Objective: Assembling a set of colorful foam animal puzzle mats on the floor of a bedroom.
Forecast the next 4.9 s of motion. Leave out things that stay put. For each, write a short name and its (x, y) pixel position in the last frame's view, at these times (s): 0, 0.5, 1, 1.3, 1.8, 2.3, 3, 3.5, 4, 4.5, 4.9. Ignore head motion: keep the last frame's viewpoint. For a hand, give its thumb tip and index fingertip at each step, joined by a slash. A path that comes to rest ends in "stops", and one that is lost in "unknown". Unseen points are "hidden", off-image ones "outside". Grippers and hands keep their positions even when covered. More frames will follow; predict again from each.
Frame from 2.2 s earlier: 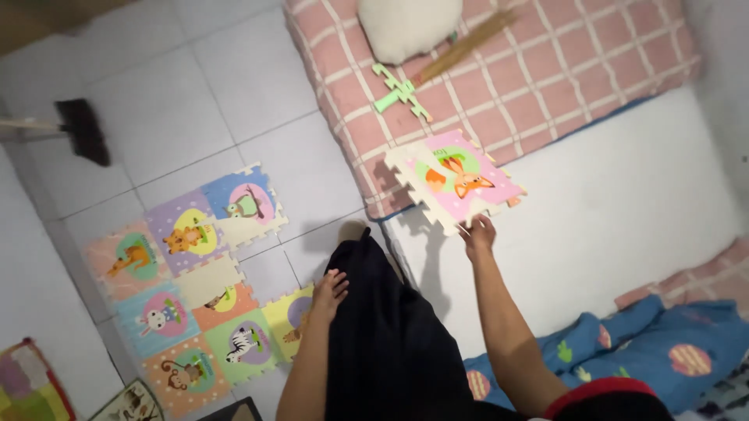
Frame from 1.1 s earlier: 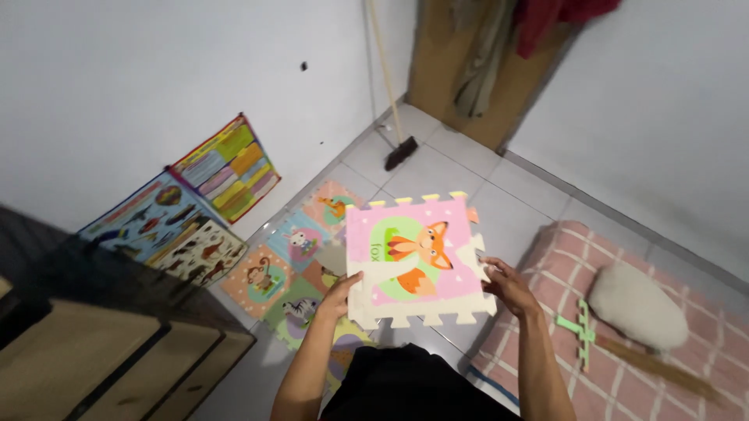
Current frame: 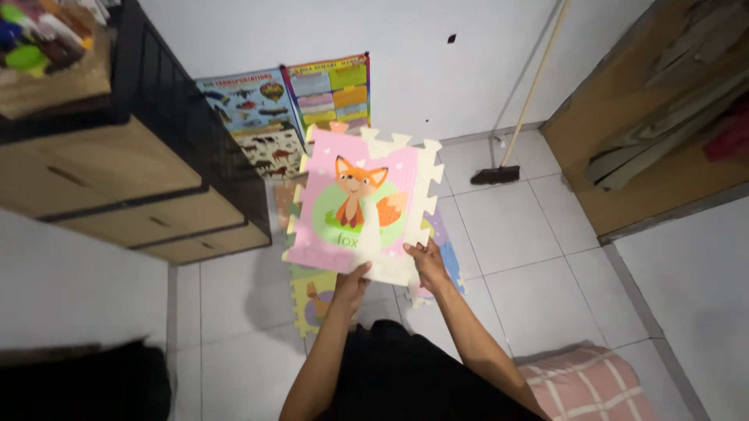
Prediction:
pink fox foam puzzle tile: (363, 205) (394, 203) (390, 226) (383, 229) (402, 197) (451, 169) (538, 194) (417, 222) (372, 321) (372, 330) (382, 306)
left hand: (370, 263)/(362, 251) (344, 272)/(346, 265) (327, 288)/(324, 277) (308, 281)/(305, 273) outside outside (342, 383)/(333, 377) (344, 288)/(335, 280) (341, 349)/(335, 345) (344, 351)/(337, 347) (360, 331)/(355, 327)
right hand: (402, 246)/(406, 229) (442, 242)/(441, 225) (442, 261)/(440, 246) (431, 265)/(431, 249) (443, 256)/(443, 237) (489, 229)/(497, 201) (553, 250)/(559, 235) (464, 251)/(460, 243) (414, 329)/(418, 320) (412, 347)/(420, 336) (415, 317)/(424, 305)

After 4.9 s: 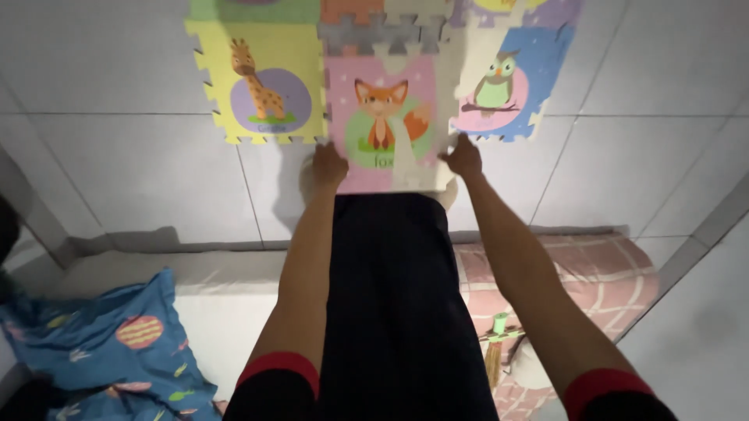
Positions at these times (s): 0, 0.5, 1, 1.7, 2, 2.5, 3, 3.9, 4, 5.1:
pink fox foam puzzle tile: (386, 120) (387, 98) stops
left hand: (339, 159)/(332, 146) (338, 144)/(332, 121) (338, 137)/(332, 113) (347, 144)/(326, 116) (346, 148)/(323, 123) (353, 151)/(325, 124) (348, 135)/(349, 107) (351, 81)/(358, 44) (351, 81)/(356, 49) (527, 293)/(500, 234)
right hand: (436, 158)/(458, 139) (438, 134)/(451, 123) (438, 129)/(449, 118) (433, 133)/(440, 105) (426, 143)/(428, 117) (424, 144)/(429, 111) (423, 112)/(425, 80) (387, 68)/(380, 37) (390, 77)/(381, 44) (559, 285)/(556, 258)

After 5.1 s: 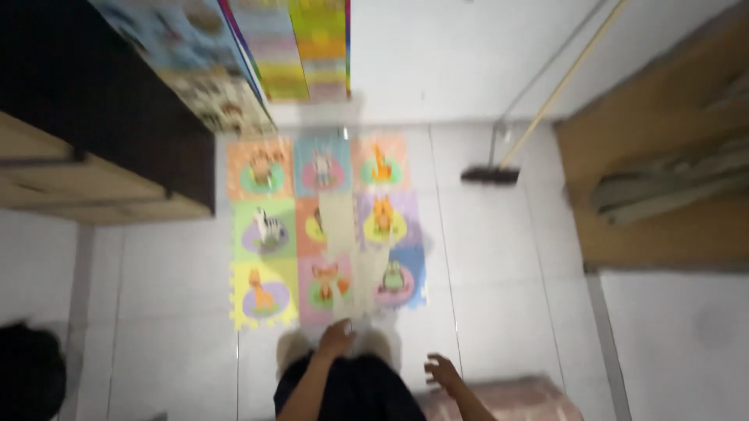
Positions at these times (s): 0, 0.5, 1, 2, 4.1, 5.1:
left hand: (363, 327)/(353, 309) (373, 277)/(346, 244) (349, 247)/(328, 215) (392, 335)/(347, 324) (452, 101)/(400, 106) (466, 391)/(446, 385)
right hand: (422, 364)/(423, 354) (442, 285)/(438, 266) (443, 255)/(429, 236) (506, 268)/(486, 246) unknown

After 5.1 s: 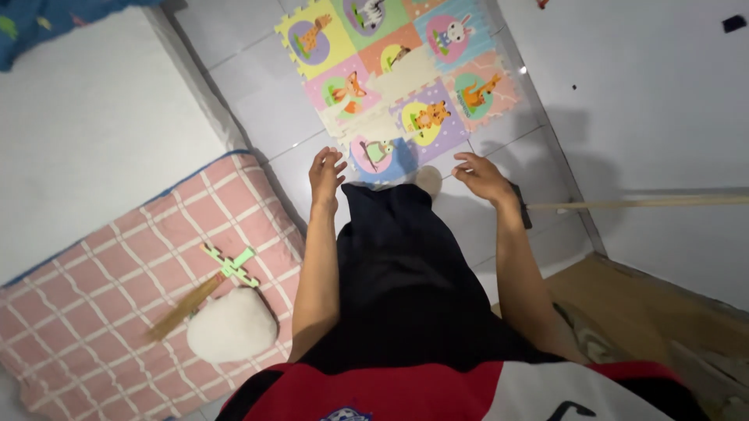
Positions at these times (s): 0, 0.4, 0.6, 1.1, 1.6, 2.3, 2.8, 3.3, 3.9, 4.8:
left hand: (332, 150)/(328, 146) (350, 160)/(341, 160) (363, 155)/(349, 153) (373, 147)/(362, 139) (367, 152)/(356, 135) (392, 137)/(385, 134) (364, 178)/(372, 187) (304, 305)/(298, 292) (305, 387)/(296, 391) (283, 273)/(278, 265)
right hand: (453, 171)/(454, 156) (425, 180)/(425, 172) (409, 181)/(411, 174) (403, 134)/(404, 126) (386, 132)/(388, 113) (449, 154)/(454, 149) (471, 173)/(472, 175) (397, 180)/(388, 176) (340, 218)/(328, 206) (421, 146)/(408, 137)

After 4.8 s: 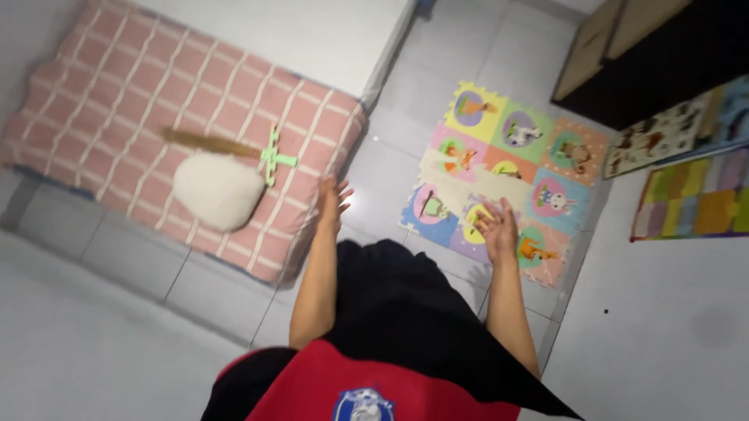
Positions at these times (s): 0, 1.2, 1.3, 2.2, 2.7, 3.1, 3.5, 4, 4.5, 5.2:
green foam edge strip: (272, 154) (272, 154) (277, 142) (359, 198) (493, 226) (590, 253) (594, 189) (547, 87) (602, 101) (643, 86)
left hand: (330, 176)/(325, 174) (297, 159)/(287, 155) (289, 162)/(279, 156) (369, 216)/(371, 214) (422, 202)/(434, 211) (411, 160)/(410, 159) (400, 99)/(400, 104) (368, 5)/(367, 9) outside/(473, 0) outside
right hand: (507, 204)/(499, 195) (353, 205)/(363, 197) (359, 223)/(370, 215) (365, 234)/(369, 233) (476, 265)/(484, 258) (517, 260)/(528, 258) (518, 199)/(529, 197) (484, 113)/(500, 108) (539, 101)/(568, 116) (593, 69)/(606, 99)

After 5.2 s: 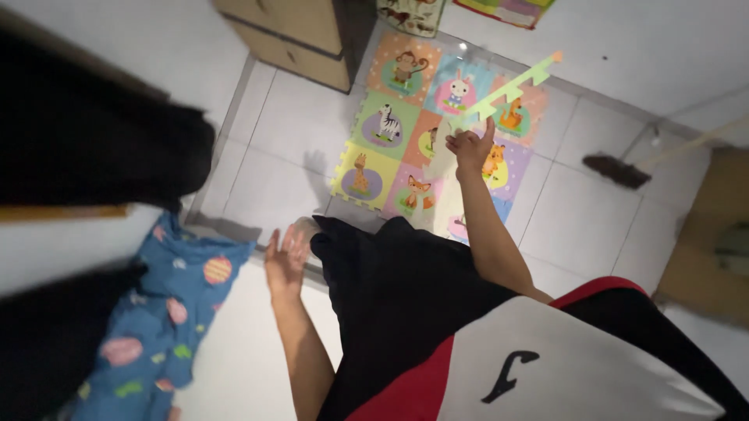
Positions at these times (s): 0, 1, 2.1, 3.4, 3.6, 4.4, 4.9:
green foam edge strip: (509, 92) (439, 157) (348, 99) (350, 126) stops
left hand: (273, 238)/(279, 228) (185, 134)/(205, 128) (350, 104)/(348, 104) (345, 128)/(350, 111) (346, 129)/(352, 110) (346, 121)/(349, 103) (350, 120)/(352, 105)
right hand: (459, 133)/(492, 117) (398, 171)/(429, 170) (341, 125)/(342, 117) (345, 147)/(347, 143) (345, 147)/(347, 144) (347, 139)/(349, 141) (350, 138)/(350, 139)

